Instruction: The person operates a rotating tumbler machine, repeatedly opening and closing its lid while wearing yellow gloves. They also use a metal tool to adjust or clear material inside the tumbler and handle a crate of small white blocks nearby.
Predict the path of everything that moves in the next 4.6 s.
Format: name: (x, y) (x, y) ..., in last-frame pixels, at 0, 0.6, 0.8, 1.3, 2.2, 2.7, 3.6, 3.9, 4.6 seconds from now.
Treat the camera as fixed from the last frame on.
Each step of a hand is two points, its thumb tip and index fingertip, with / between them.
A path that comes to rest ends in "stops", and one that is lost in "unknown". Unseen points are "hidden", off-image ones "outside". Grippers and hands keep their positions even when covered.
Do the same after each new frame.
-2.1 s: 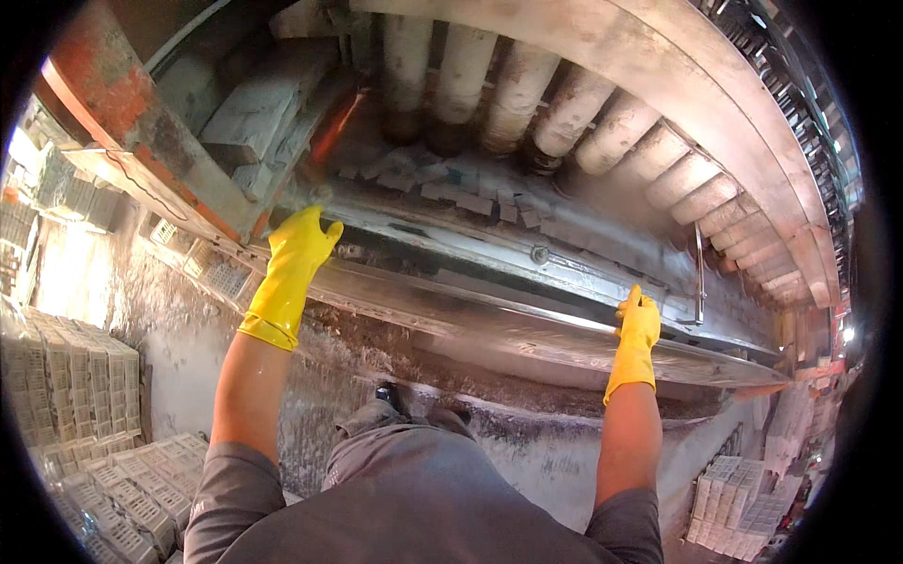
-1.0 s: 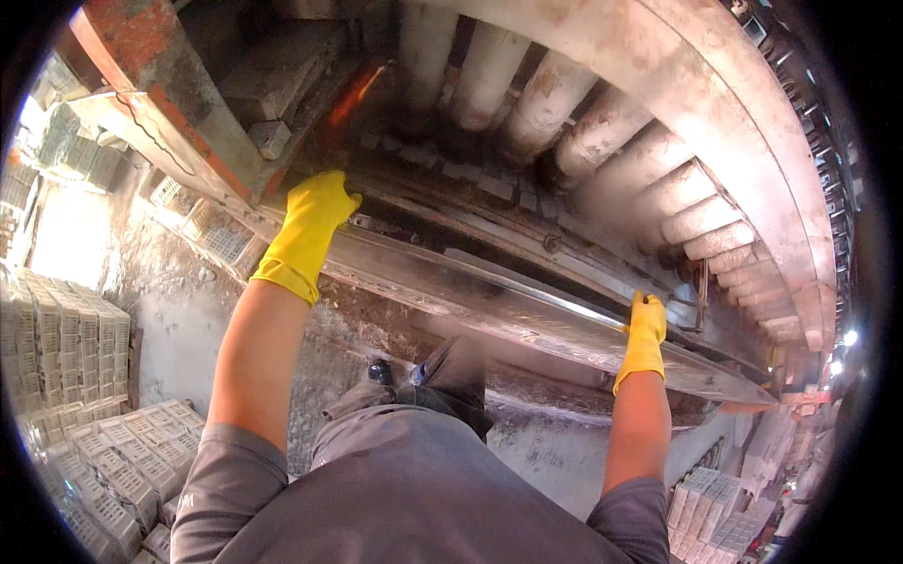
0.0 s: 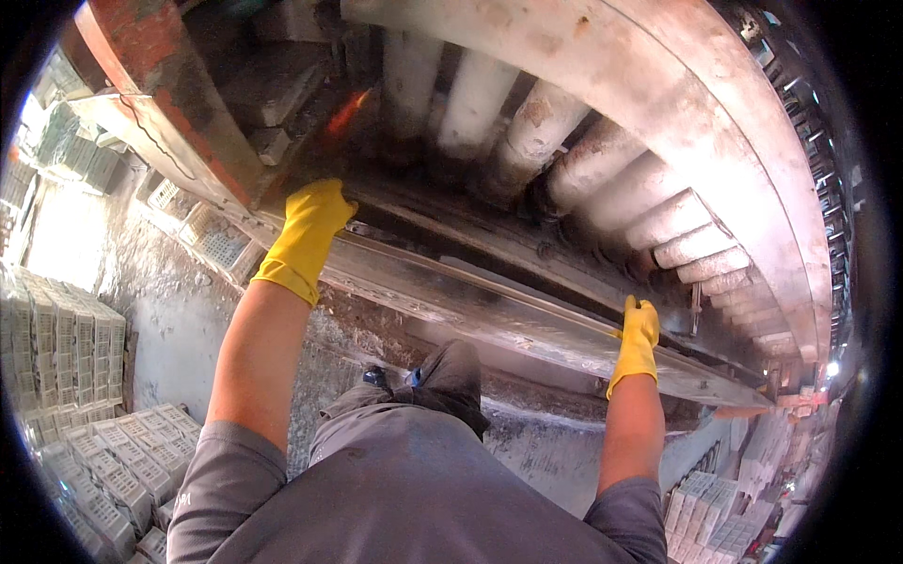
long metal tumbler lid: (484, 299) (478, 322) (475, 329) (472, 342) (469, 359) (475, 377) (497, 368) (499, 372) (485, 366)
left hand: (354, 206)/(335, 191) (350, 228)/(328, 207) (346, 235)/(325, 214) (342, 244)/(322, 224) (325, 243)/(310, 224) (311, 229)/(299, 216) (312, 231)/(294, 219) (312, 232)/(293, 216) (319, 235)/(299, 225)
right hand: (632, 293)/(635, 303) (630, 319)/(631, 329) (629, 325)/(630, 332) (632, 336)/(631, 342) (619, 355)/(617, 359) (614, 363)/(617, 366) (615, 355)/(619, 360) (617, 355)/(621, 359) (621, 351)/(625, 351)

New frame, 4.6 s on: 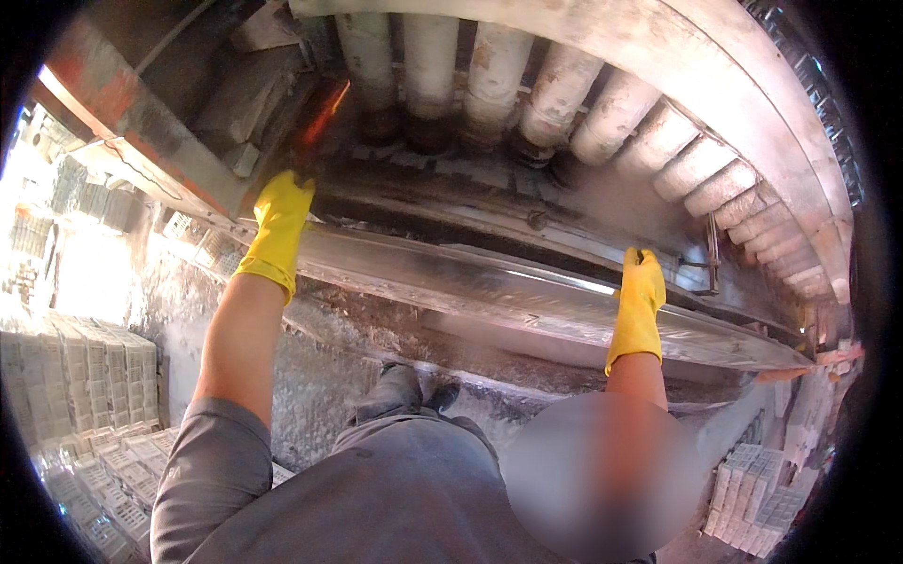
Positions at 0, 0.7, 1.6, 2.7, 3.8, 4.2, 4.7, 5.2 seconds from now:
long metal tumbler lid: (487, 279) (451, 268) (444, 279) (452, 309) (454, 331) (453, 323) (452, 334) (517, 348)
left hand: (311, 180)/(294, 179) (323, 190)/(306, 184) (364, 201)/(362, 186) (367, 221)/(367, 206) (366, 168)/(361, 145) (375, 178)/(367, 148) (372, 206)/(370, 168) (439, 343)/(462, 303)
right hand: (632, 247)/(640, 253) (640, 242)/(644, 249) (563, 258)/(574, 273) (564, 286)/(574, 307) (562, 321)/(559, 321) (562, 315)/(560, 318) (560, 314)/(558, 325) (551, 304)/(552, 320)

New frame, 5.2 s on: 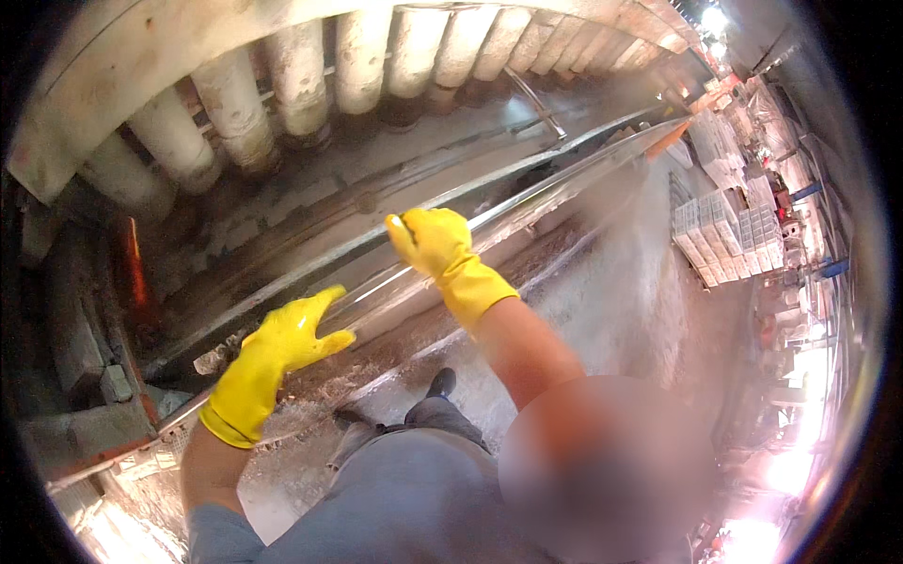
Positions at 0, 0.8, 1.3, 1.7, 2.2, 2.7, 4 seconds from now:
long metal tumbler lid: (402, 279) (439, 248) (425, 252) (441, 246) (444, 251) (440, 246) (410, 257)
left hand: (340, 332)/(330, 287) (317, 310)/(283, 265) (318, 299)/(288, 262) (164, 351)/(152, 353) (156, 346)/(151, 350) stops
right hand: (392, 222)/(409, 234) (421, 194)/(438, 204) (496, 146)/(504, 136) (484, 157)/(504, 147) (486, 168)/(497, 162) stops

